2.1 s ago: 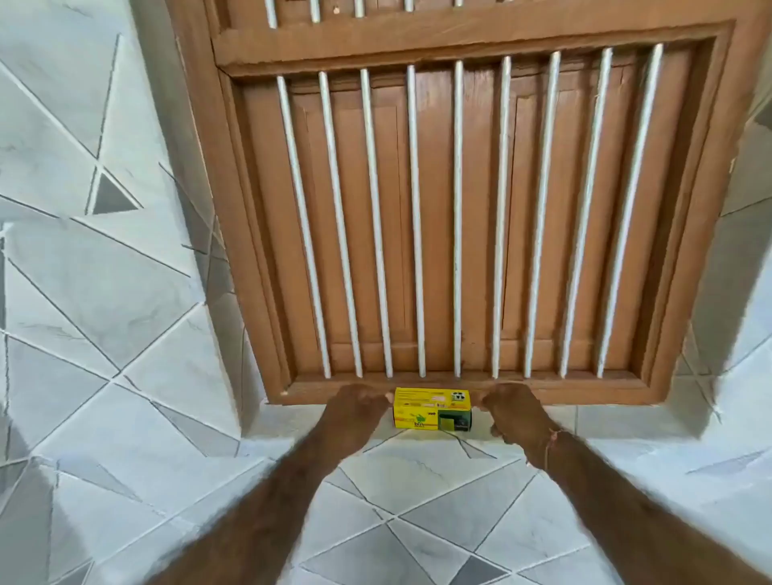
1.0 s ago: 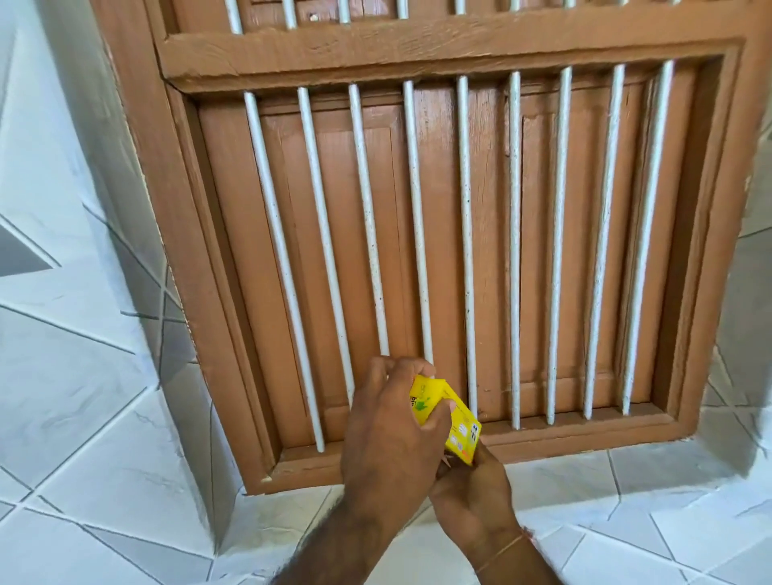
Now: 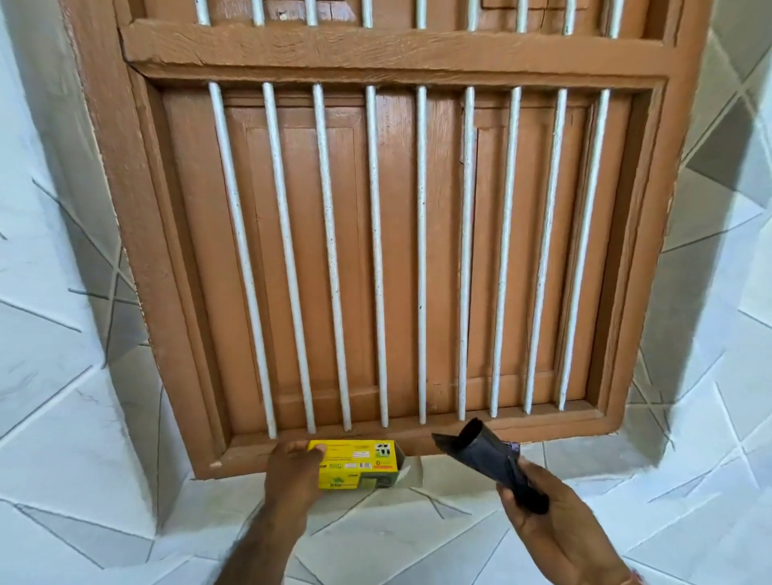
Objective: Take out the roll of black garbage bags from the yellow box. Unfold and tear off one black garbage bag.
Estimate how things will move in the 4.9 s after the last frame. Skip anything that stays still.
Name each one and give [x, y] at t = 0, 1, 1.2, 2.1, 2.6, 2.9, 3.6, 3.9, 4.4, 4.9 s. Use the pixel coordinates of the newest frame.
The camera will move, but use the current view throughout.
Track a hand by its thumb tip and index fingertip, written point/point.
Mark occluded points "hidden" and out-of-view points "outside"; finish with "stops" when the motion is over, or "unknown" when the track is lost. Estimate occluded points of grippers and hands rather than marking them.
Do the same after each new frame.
roll of black garbage bags: [497, 463] outside outside outside outside outside outside outside outside outside
left hand: [322, 447]/[318, 447] [394, 584]/[419, 580] outside outside outside outside outside outside outside outside
right hand: [512, 461]/[507, 455] outside/[425, 584] outside outside outside outside outside outside outside outside

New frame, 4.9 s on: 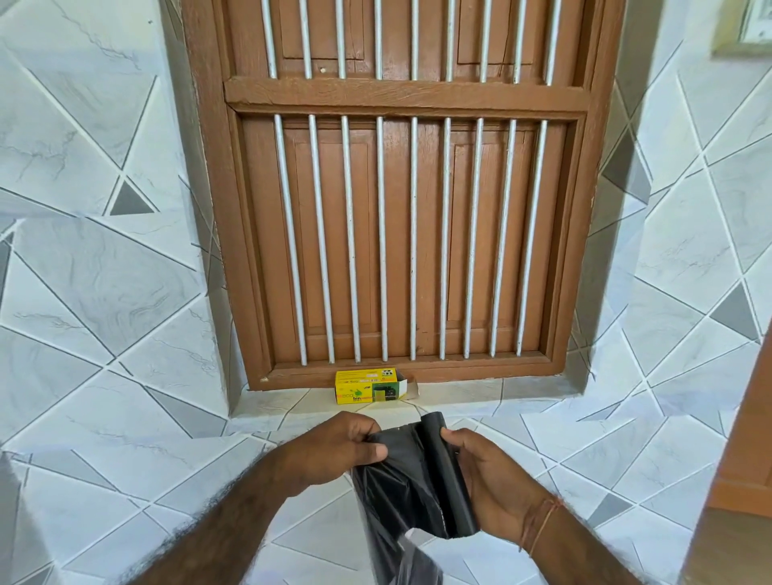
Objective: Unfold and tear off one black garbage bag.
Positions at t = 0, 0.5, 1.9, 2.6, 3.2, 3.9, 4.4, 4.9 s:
yellow garbage bag box: [368, 386] [368, 386] [368, 386] [368, 386] [384, 384] [366, 366] [384, 362] [392, 354]
roll of black garbage bags: [450, 474] [443, 490] [384, 478] [457, 419] [453, 352] [374, 353] hidden hidden
single black garbage bag: [396, 501] [397, 521] [354, 509] [315, 464] [379, 425] [338, 405] [355, 399] [375, 390]
left hand: [389, 448]/[383, 457] [416, 449]/[408, 466] [366, 432]/[361, 449] [361, 407]/[357, 394] [386, 384]/[404, 368] [374, 373]/[382, 331] [388, 369]/[385, 344] [404, 359]/[397, 318]
right hand: [434, 439]/[405, 446] [419, 458]/[403, 444] [367, 446]/[363, 426] [450, 400]/[454, 389] [446, 335]/[453, 333] [377, 333]/[381, 335] [385, 344]/[391, 338] [400, 344]/[395, 345]

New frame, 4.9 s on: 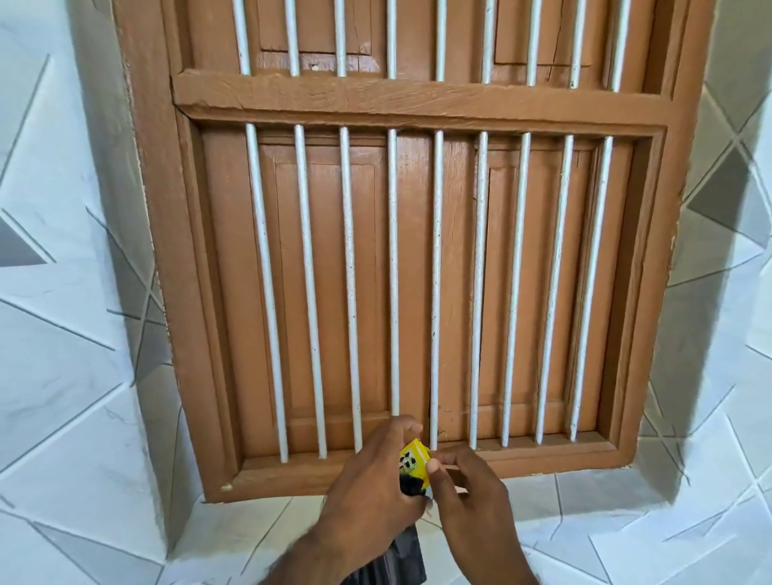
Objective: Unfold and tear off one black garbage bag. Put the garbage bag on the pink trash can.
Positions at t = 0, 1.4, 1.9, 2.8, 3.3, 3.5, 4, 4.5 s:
yellow garbage bag box: [414, 466] [427, 493] stops
single black garbage bag: [396, 562] [310, 538] [259, 559] outside hidden hidden hidden hidden
left hand: [438, 493]/[426, 424] [294, 354]/[303, 357] [82, 297]/[107, 305] outside unknown
right hand: [429, 461]/[423, 467] outside outside unknown

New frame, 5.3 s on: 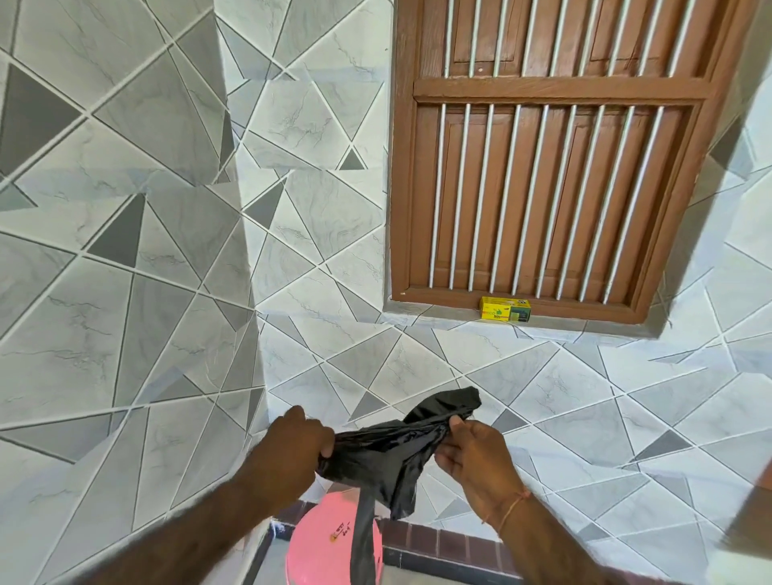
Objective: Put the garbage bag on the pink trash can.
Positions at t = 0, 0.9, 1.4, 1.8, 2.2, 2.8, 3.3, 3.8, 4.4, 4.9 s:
single black garbage bag: [388, 456] [369, 513] [351, 517] [358, 490] [361, 527] [376, 523] [384, 431] [388, 543] [414, 420] [431, 554]
left hand: [305, 448]/[342, 446] [327, 418]/[331, 410] [274, 463]/[281, 451] [275, 492]/[278, 477] [241, 502]/[251, 483] [266, 489]/[261, 485] [266, 410]/[270, 387] [266, 533]/[267, 521] [299, 431]/[297, 416] [338, 547]/[319, 535]
right hand: [451, 419]/[443, 430] [372, 441]/[366, 412] [429, 432]/[423, 429] [490, 486]/[481, 469] [520, 522]/[503, 504] [515, 488]/[505, 474] [520, 395]/[508, 380] [496, 510]/[503, 513] [528, 419]/[522, 406] [518, 500]/[519, 505]

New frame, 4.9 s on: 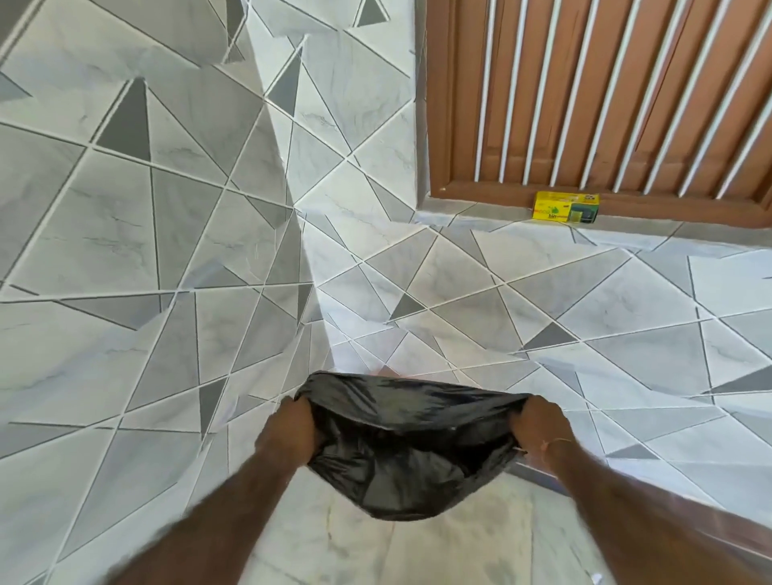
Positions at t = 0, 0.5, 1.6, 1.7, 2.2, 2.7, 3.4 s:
single black garbage bag: [410, 443] [392, 432] [308, 350] [305, 346] [319, 325] [336, 372] [360, 359]
left hand: [320, 423]/[311, 410] [288, 442]/[296, 424] [243, 342]/[252, 329] [244, 337]/[253, 323] [266, 321]/[275, 313] [285, 364]/[291, 362] [334, 359]/[336, 343]
right hand: [514, 412]/[518, 417] [486, 408]/[488, 400] [377, 335]/[387, 348] [372, 328]/[386, 334] [378, 328]/[380, 326] [391, 355]/[394, 354] [382, 364]/[387, 360]

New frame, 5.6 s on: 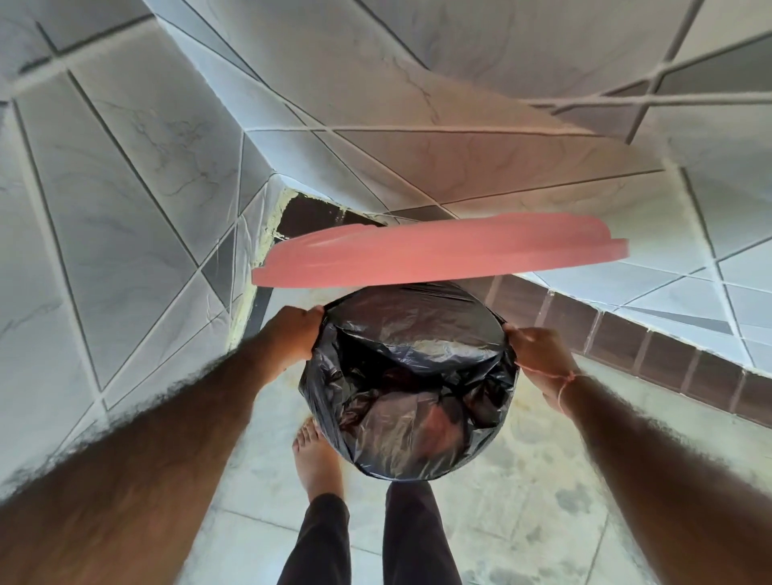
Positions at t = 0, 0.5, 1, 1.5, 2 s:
single black garbage bag: [410, 380] [404, 399] [394, 384] [395, 392] [397, 413]
pink trash can lid: [440, 251] [440, 251] [440, 251] [440, 251] [416, 287]
left hand: [319, 304]/[316, 330] [291, 378]/[310, 371] [283, 364]/[280, 365] [294, 361]/[299, 388] [242, 254]/[265, 271]
right hand: [505, 323]/[511, 356] [512, 340]/[490, 364] [516, 359]/[509, 363] [479, 306]/[461, 303] [615, 241]/[559, 269]

